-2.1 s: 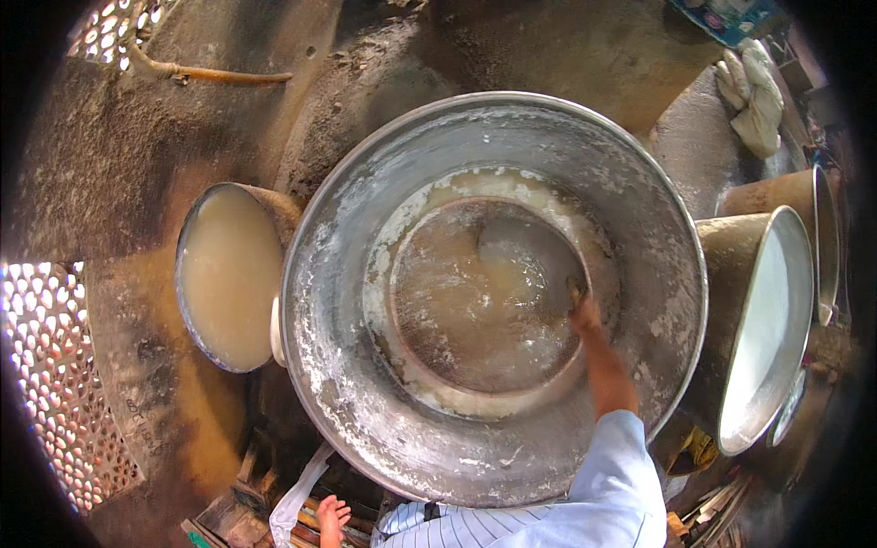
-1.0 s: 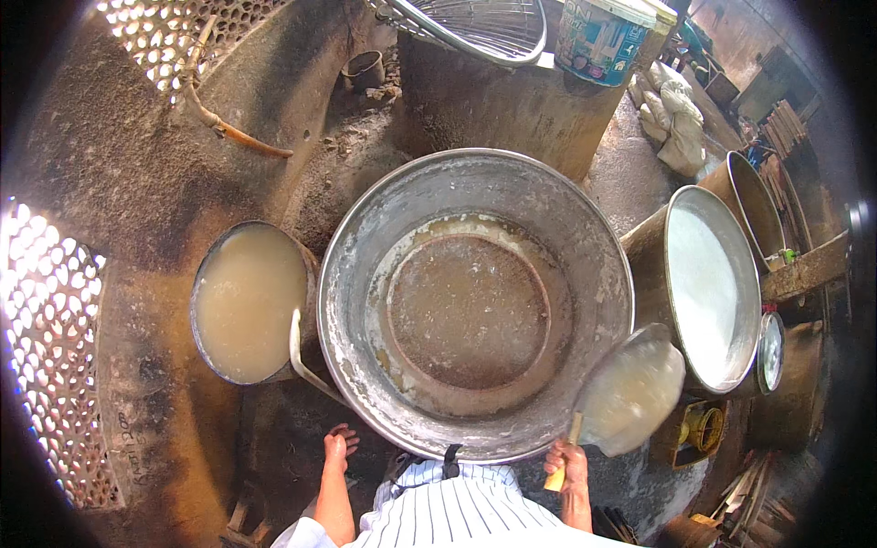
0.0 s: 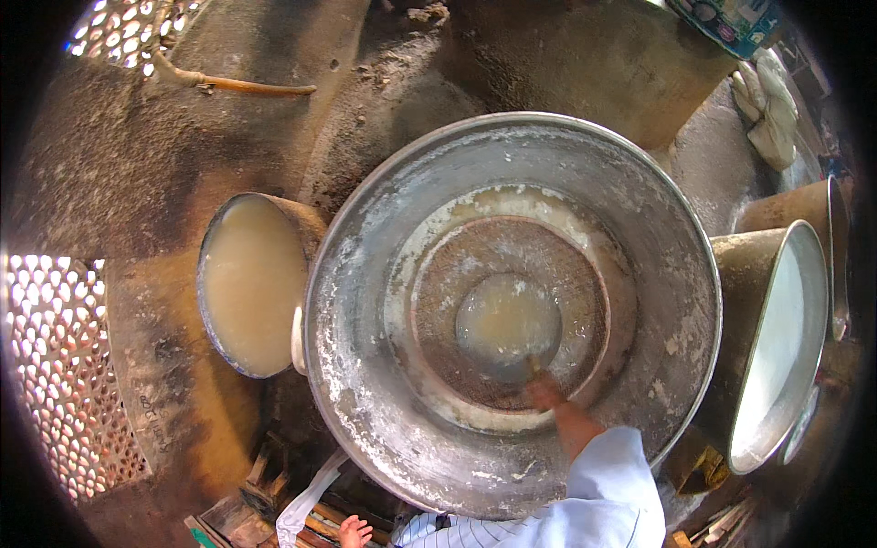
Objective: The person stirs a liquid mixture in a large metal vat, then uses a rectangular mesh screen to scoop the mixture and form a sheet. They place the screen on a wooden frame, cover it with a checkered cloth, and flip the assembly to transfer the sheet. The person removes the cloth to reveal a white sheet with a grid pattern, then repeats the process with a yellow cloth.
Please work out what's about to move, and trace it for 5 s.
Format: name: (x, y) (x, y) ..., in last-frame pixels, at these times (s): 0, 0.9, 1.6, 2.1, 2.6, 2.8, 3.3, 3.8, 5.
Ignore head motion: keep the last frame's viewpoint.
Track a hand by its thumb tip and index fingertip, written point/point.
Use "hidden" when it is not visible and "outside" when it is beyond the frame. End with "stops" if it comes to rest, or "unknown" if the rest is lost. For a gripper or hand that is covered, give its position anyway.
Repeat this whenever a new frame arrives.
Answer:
large metal ladle with wooden handle: (508, 327) (673, 487) (555, 286) (482, 341) (682, 482) (628, 386) (569, 279) (479, 341) (327, 427)
left hand: (369, 519)/(360, 511) (350, 447)/(354, 439) (348, 497)/(348, 494) (345, 480)/(346, 475) (349, 445)/(353, 436) (346, 459)/(349, 452) (345, 497)/(345, 494) (349, 478)/(350, 472) (362, 527)/(362, 524)
right hand: (534, 379)/(535, 374) (576, 513)/(580, 507) (592, 333)/(598, 310) (463, 410)/(464, 409) (581, 505)/(585, 497) (572, 449)/(575, 447) (600, 336)/(613, 311) (459, 410)/(462, 412) (348, 411)/(325, 409)

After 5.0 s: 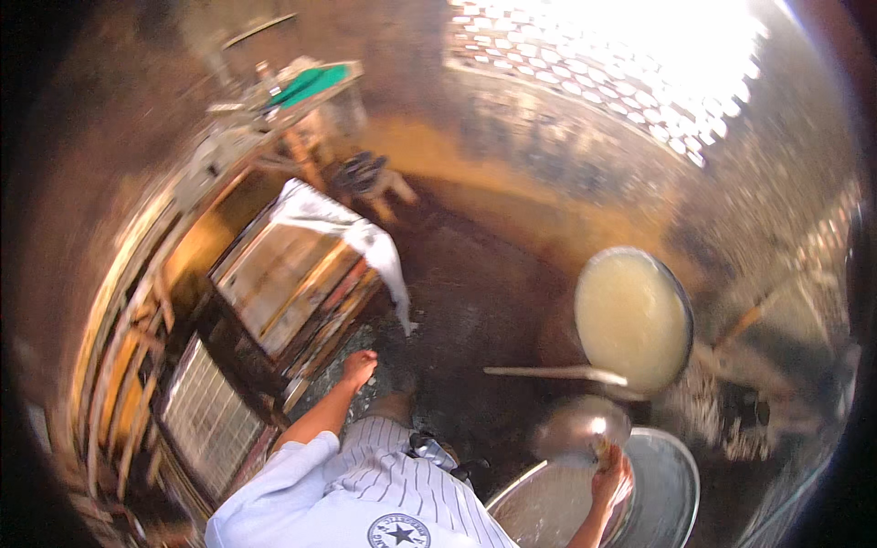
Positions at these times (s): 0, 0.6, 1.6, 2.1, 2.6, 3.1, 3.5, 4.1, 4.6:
white cloth: (354, 233) (321, 230) (327, 268) (338, 261) (336, 257) (333, 270) (355, 189) (329, 35) (184, 341)
left hand: (375, 360)/(375, 358) (372, 240)/(370, 242) (321, 298)/(307, 289) (318, 299)/(318, 297) (309, 290)/(310, 287) (323, 284)/(318, 284) (358, 105)/(358, 105) outside (25, 293)/(28, 293)
right hand: (610, 466)/(615, 451) (575, 419)/(586, 411) (347, 269)/(340, 262) (354, 264)/(349, 259) (346, 252)/(341, 248) (358, 257)/(343, 245) (434, 235)/(432, 215) (449, 175)/(451, 170) (207, 231)/(193, 218)

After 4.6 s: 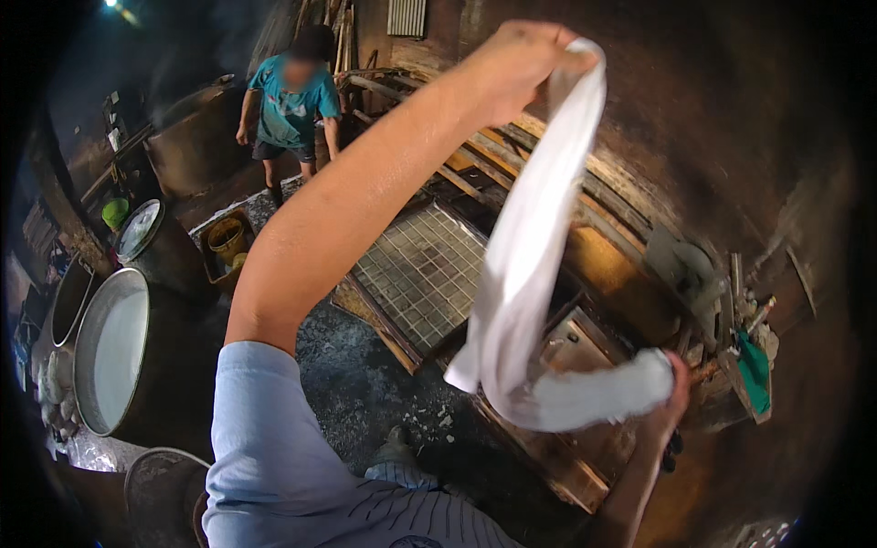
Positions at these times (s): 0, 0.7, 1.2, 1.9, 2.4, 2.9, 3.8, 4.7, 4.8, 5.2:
white cloth: (518, 281) (416, 278) (416, 278) (416, 278) hidden hidden hidden hidden hidden hidden
square wooden board with two battens: (569, 384) (569, 384) (565, 404) (487, 316) (416, 260) (452, 256) (460, 266) stops
brown checkered cloth: hidden hidden hidden (580, 349) (580, 349) (598, 355) (560, 380) (642, 438) (580, 391) (580, 391)
yellow woven mat with a small hole: hidden hidden hidden hidden (605, 352) (605, 352) (605, 352) (566, 389) (579, 398) (632, 392)
left hand: (590, 63)/(588, 67) (422, 375)/(417, 371) (504, 387)/(477, 392) (409, 300)/(402, 304) (346, 267)/(340, 272) (441, 322)/(438, 306) (460, 355)/(458, 353) (512, 385)/(498, 360) (529, 382)/(513, 363) (668, 350)/(663, 342)
right hand: (648, 378)/(664, 354) (562, 436)/(566, 435) (589, 447)/(589, 448) (546, 398)/(543, 401) (475, 329)/(476, 337) (554, 378)/(562, 372) (541, 304)/(536, 303) (651, 471)/(656, 469) (621, 534)/(617, 537) (620, 498)/(618, 498)

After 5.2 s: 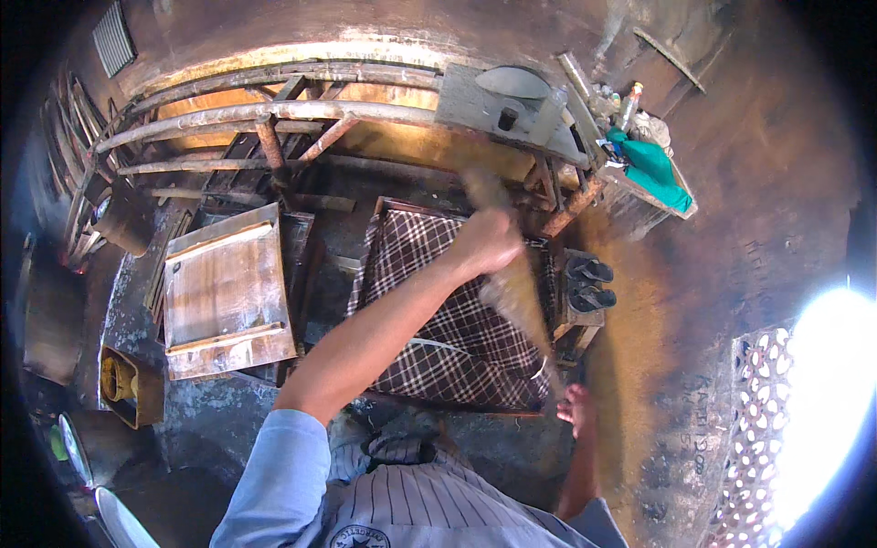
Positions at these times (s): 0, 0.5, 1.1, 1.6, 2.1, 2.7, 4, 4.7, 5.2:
brown checkered cloth: (449, 312) (449, 312) (449, 312) (463, 302) (479, 275) (474, 271) (448, 361) (427, 441) (437, 417)
yellow woven mat with a small hole: (514, 281) (242, 193) (226, 293) stops
left hand: (516, 249)/(505, 238) (99, 268)/(95, 255) (296, 414)/(293, 404) (349, 343)/(349, 333) (360, 202)/(361, 216) (383, 203)/(381, 184) (339, 366)/(343, 356) (315, 466)/(309, 465) (347, 277)/(339, 286)
right hand: (572, 391)/(571, 388) (364, 322)/(392, 280) (425, 389)/(424, 385) (540, 379)/(539, 364) (600, 226)/(588, 225) (558, 238)/(558, 222) (553, 399)/(542, 380) (532, 494)/(531, 489) (554, 308)/(555, 302)

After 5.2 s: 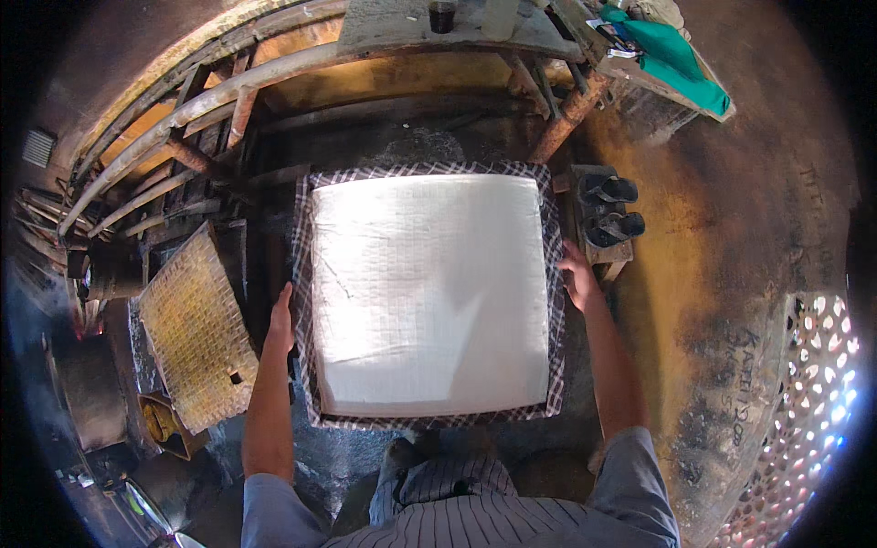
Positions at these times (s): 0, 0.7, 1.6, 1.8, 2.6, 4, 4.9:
brown checkered cloth: (436, 418) (434, 418) (564, 368) (410, 169) stops
bamboo tray with dark underside and two slats: hidden hidden hidden hidden hidden (164, 304) (153, 412)
left hand: (293, 287)/(295, 292) (275, 300)/(278, 299) (306, 390)/(307, 388) (304, 407)/(302, 404) (304, 508)/(307, 507) (170, 322)/(170, 312) (160, 430)/(159, 424)
right hand: (563, 264)/(564, 250) (567, 261)/(557, 265) (590, 385)/(592, 382) (593, 390)/(602, 390) (229, 413)/(223, 409) (182, 400)/(184, 388) (280, 509)/(289, 510)

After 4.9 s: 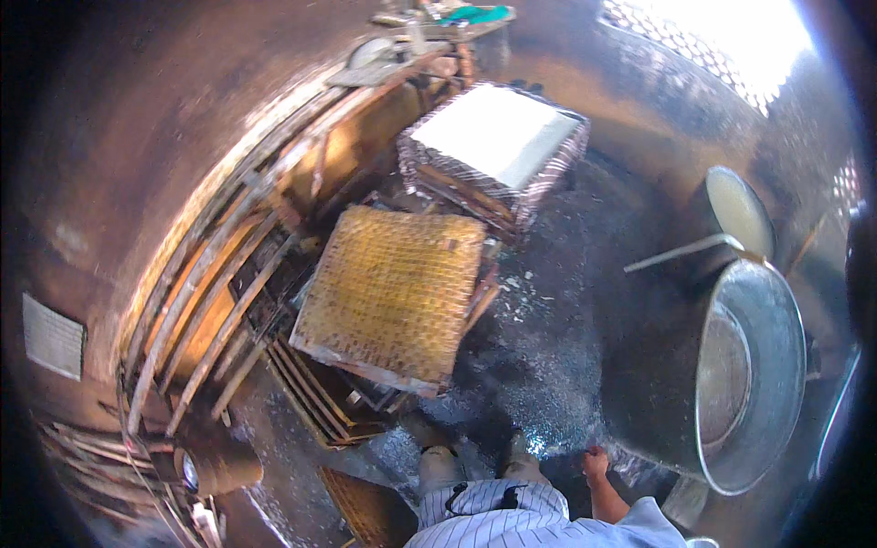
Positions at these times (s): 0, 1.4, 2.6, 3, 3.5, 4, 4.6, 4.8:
brown checkered cloth: (486, 189) (486, 189) (486, 189) (486, 189) (486, 189) (486, 189) (470, 178) (466, 177)
bamboo tray with dark underside and two slats: (367, 507) (590, 97) (501, 128) (497, 120) (495, 127) (486, 124) (497, 134) (497, 134)
left hand: (390, 520)/(383, 519) (537, 131)/(516, 116) (484, 175)/(481, 192) (481, 160)/(462, 159) (493, 164)/(471, 160) (492, 152)/(471, 151) (517, 205)/(514, 211) (521, 209)/(520, 215)
right hand: (587, 453)/(593, 446) (662, 131)/(652, 134) (551, 101)/(553, 106) (534, 104)/(529, 97) (533, 118)/(523, 105) (517, 110)/(506, 100) (417, 165)/(414, 165) (395, 157)/(394, 156)

